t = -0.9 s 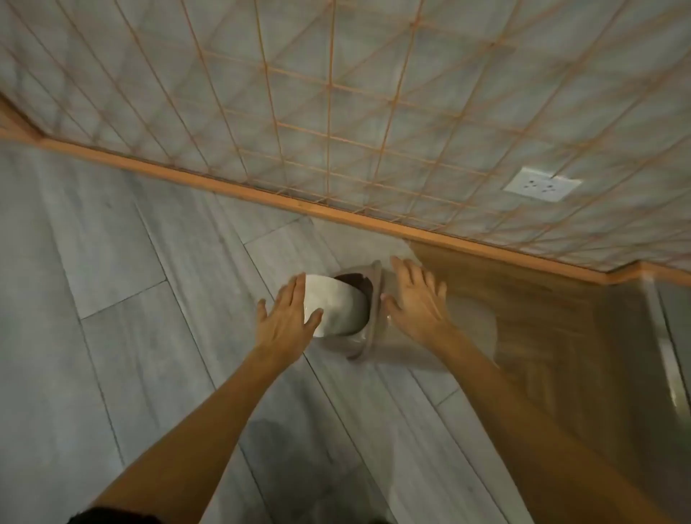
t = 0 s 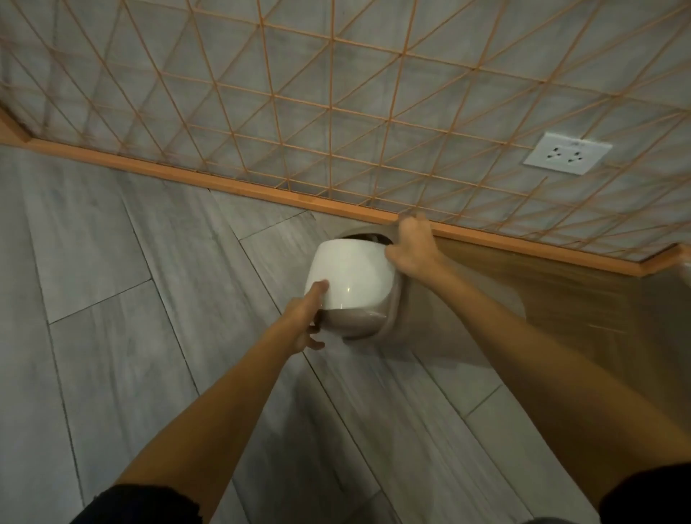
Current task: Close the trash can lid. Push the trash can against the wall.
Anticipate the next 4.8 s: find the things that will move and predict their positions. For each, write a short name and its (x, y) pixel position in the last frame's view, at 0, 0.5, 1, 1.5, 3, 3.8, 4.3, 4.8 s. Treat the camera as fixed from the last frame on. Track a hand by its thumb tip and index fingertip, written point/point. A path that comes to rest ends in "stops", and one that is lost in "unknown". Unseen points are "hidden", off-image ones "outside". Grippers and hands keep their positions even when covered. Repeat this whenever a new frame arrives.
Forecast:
taupe trash can with white swing lid: (402, 305) (400, 249) (410, 230) (409, 240) (408, 240) (413, 215) (416, 194) (416, 191)
left hand: (328, 284)/(312, 303) (346, 191)/(327, 207) (404, 171)/(369, 142) (401, 197)/(395, 145) (380, 275)/(331, 226) (385, 240)/(344, 196) (387, 210)/(351, 174) (387, 206)/(351, 170)
right hand: (394, 245)/(398, 234) (433, 214)/(455, 190) (440, 257)/(483, 255) (434, 287)/(475, 277) (425, 302)/(496, 233) (428, 263)/(463, 215) (426, 233)/(459, 194) (428, 231)/(461, 191)

